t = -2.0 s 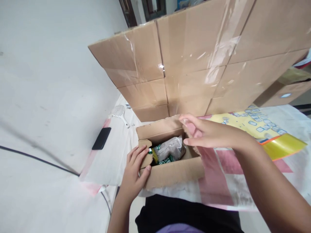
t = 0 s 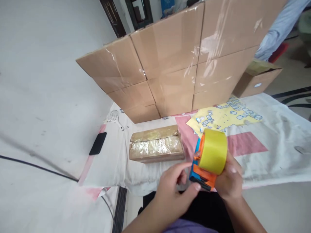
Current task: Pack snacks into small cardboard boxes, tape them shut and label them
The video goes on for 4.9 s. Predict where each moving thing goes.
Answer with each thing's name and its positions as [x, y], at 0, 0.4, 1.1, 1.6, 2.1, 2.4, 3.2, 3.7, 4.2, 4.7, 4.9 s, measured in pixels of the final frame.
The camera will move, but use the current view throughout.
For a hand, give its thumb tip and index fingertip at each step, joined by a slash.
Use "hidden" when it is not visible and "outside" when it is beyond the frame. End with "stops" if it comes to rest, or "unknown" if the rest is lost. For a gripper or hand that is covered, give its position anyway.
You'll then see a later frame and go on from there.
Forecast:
tape dispenser with yellow roll: [210, 159] [230, 157] [255, 189] [252, 148] [233, 146] stops
strip of clear tape: hidden [213, 185] [186, 183] [174, 182] [167, 176] [169, 180] [151, 139] hidden hidden hidden hidden
left hand: [194, 179]/[193, 167] [212, 185]/[212, 187] [214, 215]/[217, 219] [180, 178]/[180, 182] [164, 174]/[165, 175] [166, 176]/[170, 177] [145, 149]/[145, 136] [155, 160]/[160, 152] [158, 155]/[160, 150] stops
right hand: [224, 161]/[200, 151] [229, 163]/[216, 166] [294, 213]/[237, 193] [254, 144]/[247, 146] [223, 152]/[227, 145] [174, 178]/[169, 180] [156, 137]/[159, 139] [176, 106]/[174, 103] [209, 115]/[207, 116] [203, 115]/[201, 116] [204, 116]/[201, 115]

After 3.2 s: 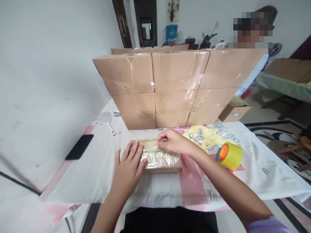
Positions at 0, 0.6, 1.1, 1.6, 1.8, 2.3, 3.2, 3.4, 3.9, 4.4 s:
yellow label sheet: [200, 137] [200, 137] [200, 137] [198, 140] [200, 140] [202, 146] [204, 143] stops
small blue-edged label: hidden hidden hidden hidden hidden [190, 127] [177, 159] stops
left hand: [143, 158]/[143, 144] [153, 171]/[159, 162] [156, 166]/[159, 161] [155, 168]/[158, 161] [155, 169]/[158, 162] [157, 169]/[159, 161] [153, 169]/[157, 161] stops
right hand: [158, 147]/[160, 149] [176, 120]/[175, 117] [201, 132]/[199, 133] [195, 131]/[193, 132] [197, 132]/[193, 131] [192, 131]/[188, 128] [178, 159]/[177, 154] [180, 157]/[179, 154] [176, 160]/[176, 153] [177, 163]/[176, 161]

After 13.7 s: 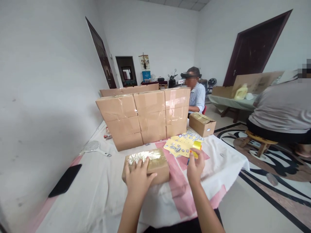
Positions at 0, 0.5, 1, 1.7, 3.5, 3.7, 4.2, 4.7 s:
larger cardboard box: [147, 167] [151, 164] [151, 166] [152, 164] [152, 164] [152, 164] [152, 164] [151, 161]
tape dispenser with yellow roll: [195, 151] [194, 154] [195, 161] [204, 165] [200, 150] [197, 146] stops
strip of clear tape: hidden hidden hidden [212, 189] [147, 170] [156, 165] [156, 154] [150, 153]
left hand: [153, 172]/[149, 157] [158, 168]/[155, 157] [163, 167]/[162, 159] [210, 184]/[209, 193] [139, 170]/[126, 161] [153, 169]/[143, 155] [137, 165]/[138, 163] [154, 163]/[154, 157]
right hand: [190, 151]/[191, 148] [193, 148]/[196, 149] [197, 157]/[197, 155] [216, 162]/[208, 169] [200, 144]/[203, 143] [190, 151]/[192, 144] [170, 141]/[170, 144] [151, 152]/[151, 151]

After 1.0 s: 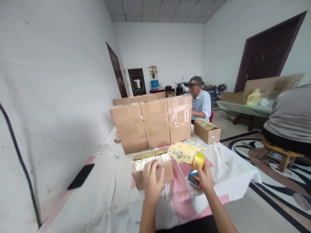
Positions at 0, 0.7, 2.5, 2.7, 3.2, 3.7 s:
tape dispenser with yellow roll: [197, 168] [203, 171] [201, 157] [198, 153] stops
strip of clear tape: hidden [206, 193] [147, 170] [155, 166] [155, 155] [152, 156]
left hand: [163, 170]/[162, 162] [205, 188]/[204, 197] [140, 169]/[130, 162] [152, 169]/[145, 157] [139, 165]/[140, 164] [154, 166]/[155, 160]
right hand: [197, 163]/[197, 162] [212, 168]/[206, 174] [200, 150]/[205, 150] [188, 156]/[191, 150] [167, 144]/[166, 147] [153, 155]/[153, 155]

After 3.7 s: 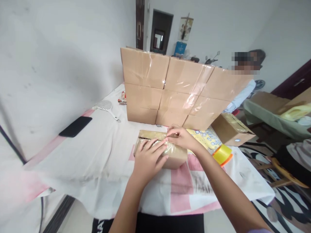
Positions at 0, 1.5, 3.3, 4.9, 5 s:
larger cardboard box: [161, 150] [158, 149] [147, 143] hidden [155, 138]
left hand: [166, 155]/[168, 148] [184, 181]/[186, 183] [138, 144]/[135, 135] unknown
right hand: [165, 139]/[165, 139] [196, 151]/[193, 149] [179, 152]/[179, 143] [182, 149]/[184, 138] [180, 153]/[183, 137]

